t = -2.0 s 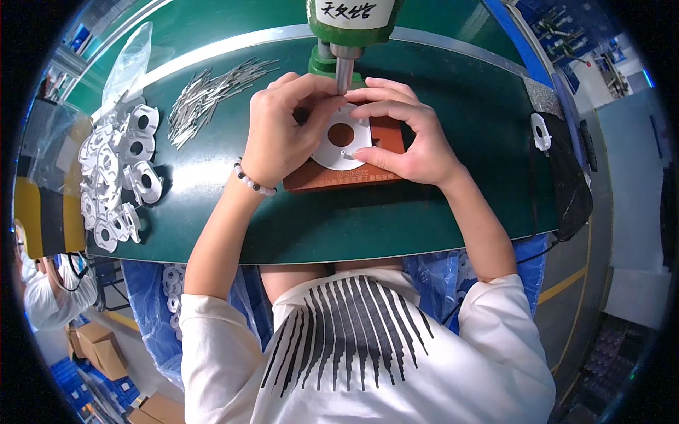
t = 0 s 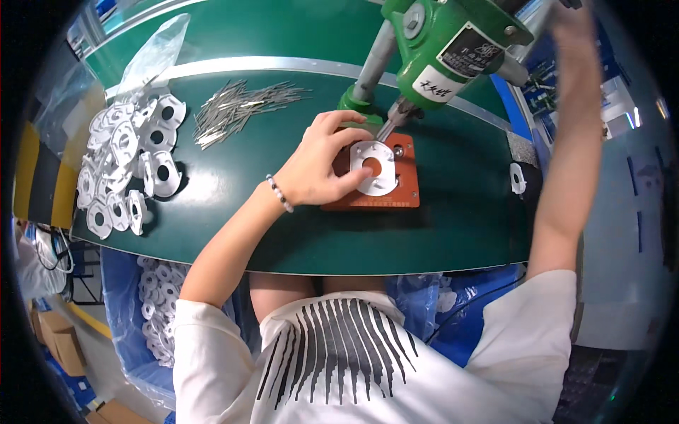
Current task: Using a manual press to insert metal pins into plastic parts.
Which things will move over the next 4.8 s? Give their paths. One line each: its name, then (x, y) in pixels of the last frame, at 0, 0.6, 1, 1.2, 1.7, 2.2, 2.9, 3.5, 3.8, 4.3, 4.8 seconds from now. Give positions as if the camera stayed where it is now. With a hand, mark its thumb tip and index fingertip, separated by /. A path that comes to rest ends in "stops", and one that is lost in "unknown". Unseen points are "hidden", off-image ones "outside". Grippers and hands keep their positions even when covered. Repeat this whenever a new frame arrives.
white plastic ring plate: (372, 169) (292, 113) hidden hidden hidden hidden hidden hidden hidden hidden hidden
white plastic ring plate: (517, 178) (517, 178) (517, 178) (519, 181) (478, 168) (385, 161) (374, 168) (369, 167) stops
thin metal pin: hidden hidden hidden hidden hidden hidden hidden hidden hidden (261, 92) (296, 129)
left hand: (361, 175)/(365, 139) (277, 114)/(273, 92) (77, 150)/(73, 142) (98, 123)/(95, 114) (327, 165)/(348, 143) (364, 183)/(378, 165) (356, 188)/(359, 175) (300, 122)/(298, 113) (255, 118)/(252, 111) (253, 98)/(248, 95) (286, 122)/(288, 118)

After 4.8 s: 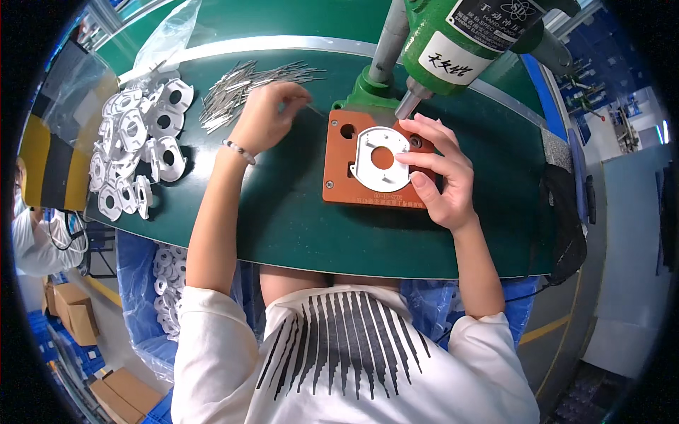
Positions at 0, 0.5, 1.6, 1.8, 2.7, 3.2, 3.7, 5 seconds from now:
thin metal pin: (314, 109) (297, 122) (382, 123) (386, 125) hidden hidden hidden hidden
left hand: (304, 102)/(307, 97) (289, 124)/(289, 114) (384, 112)/(378, 105) (386, 116)/(377, 111) (385, 125)/(381, 114) (385, 125)/(380, 114) (384, 125)/(380, 117) (369, 111)/(377, 106)

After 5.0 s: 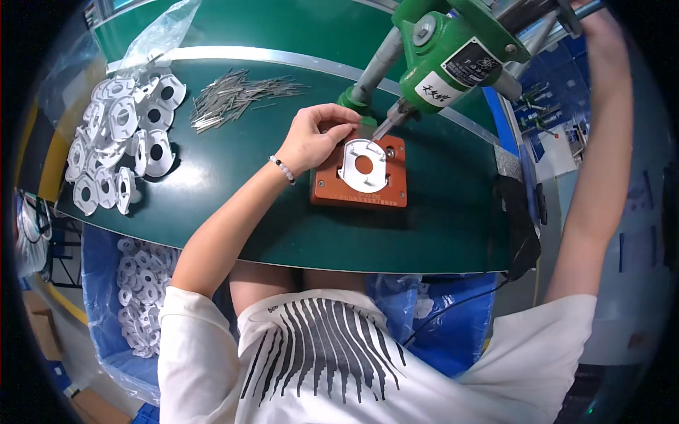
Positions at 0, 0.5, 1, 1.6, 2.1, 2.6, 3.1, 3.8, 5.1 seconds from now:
white plastic ring plate: (364, 165) (364, 165) (364, 165) (375, 156) (122, 112) hidden hidden hidden hidden
press lever with red knob: hidden (493, 173) (560, 64) (417, 60) stops
heap of white plastic parts: (122, 138) (122, 138) (122, 138) (122, 138) (122, 138) (137, 137) (117, 185) (108, 297) hidden
left hand: (351, 124)/(357, 121) (361, 124)/(369, 120) (352, 124)/(358, 110) (379, 153)/(379, 126) (111, 88)/(110, 71) (140, 76)/(130, 75) (105, 124)/(102, 100) (61, 252)/(58, 228) (64, 213)/(60, 201)

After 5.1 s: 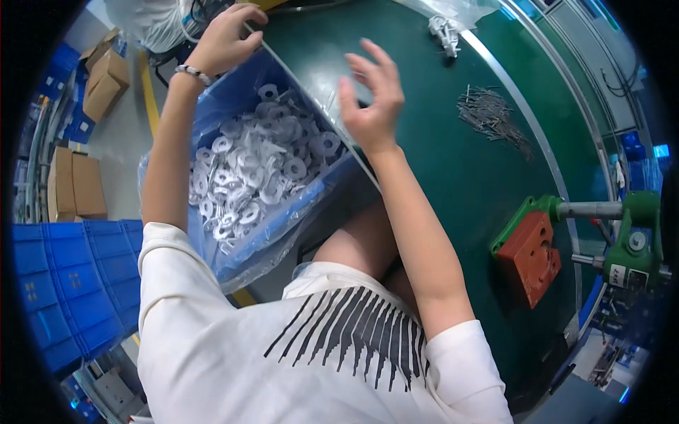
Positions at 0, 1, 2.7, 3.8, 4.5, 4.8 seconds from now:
white plastic ring plate: (445, 35) (296, 53) hidden hidden hidden hidden
left hand: (258, 33)/(262, 20) (288, 64)/(289, 48) (289, 141)/(283, 129) outside outside outside
right hand: (334, 88)/(335, 67) (395, 88)/(382, 85) (367, 112)/(353, 107) (426, 401)/(438, 406) (370, 380)/(373, 382) (366, 378)/(367, 380)

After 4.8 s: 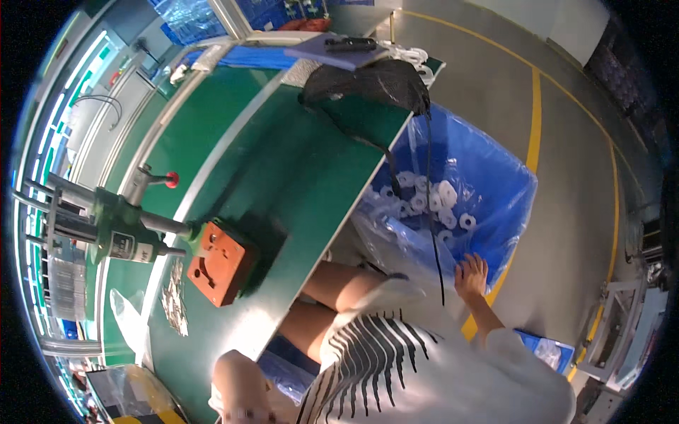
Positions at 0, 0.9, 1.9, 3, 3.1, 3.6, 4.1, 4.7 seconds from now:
handful of white plastic parts: hidden hidden (435, 194) (433, 198) (441, 188) (281, 140) stops
left hand: (313, 341)/(296, 412) (312, 114)/(304, 105) (352, 216)/(322, 181) (357, 210)/(343, 175) (356, 207)/(343, 174) (379, 220)/(381, 201) (374, 216)/(369, 189) (401, 203)/(400, 202)
right hand: (457, 267)/(461, 262) (456, 272)/(461, 270) (422, 200)/(447, 190) (424, 205)/(438, 193) (434, 193)/(448, 181) (301, 156)/(281, 114) (310, 125)/(291, 104) (411, 219)/(422, 204)

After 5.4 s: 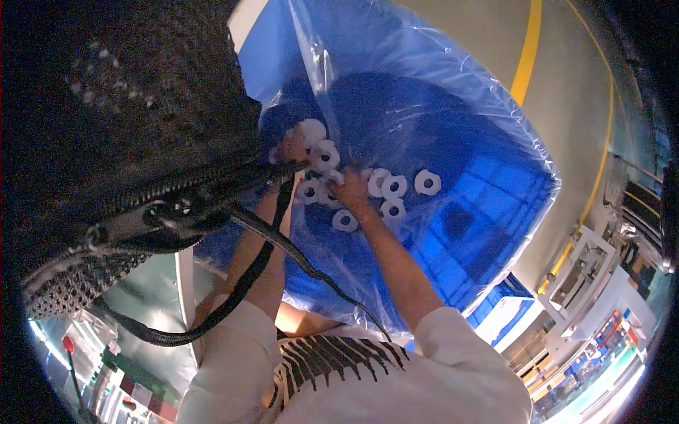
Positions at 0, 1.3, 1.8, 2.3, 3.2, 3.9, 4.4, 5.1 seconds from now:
handful of white plastic parts: (314, 146) (338, 141) (345, 151) (302, 242) (148, 352) (149, 369) stops
handful of white plastic parts: (335, 188) (347, 187) (355, 235) (392, 268) (123, 343) stops
left hand: (319, 144)/(315, 143) (330, 142)/(327, 142) (321, 186)/(319, 172) (283, 297)/(271, 286) outside (286, 290)/(296, 275) (289, 287)/(296, 271) (286, 282)/(292, 266)
right hand: (326, 181)/(341, 169) (341, 177)/(350, 169) (348, 225)/(358, 216) (391, 261)/(390, 243) (293, 389)/(283, 407) (322, 192)/(319, 175) (328, 199)/(320, 178) (321, 198)/(315, 188)

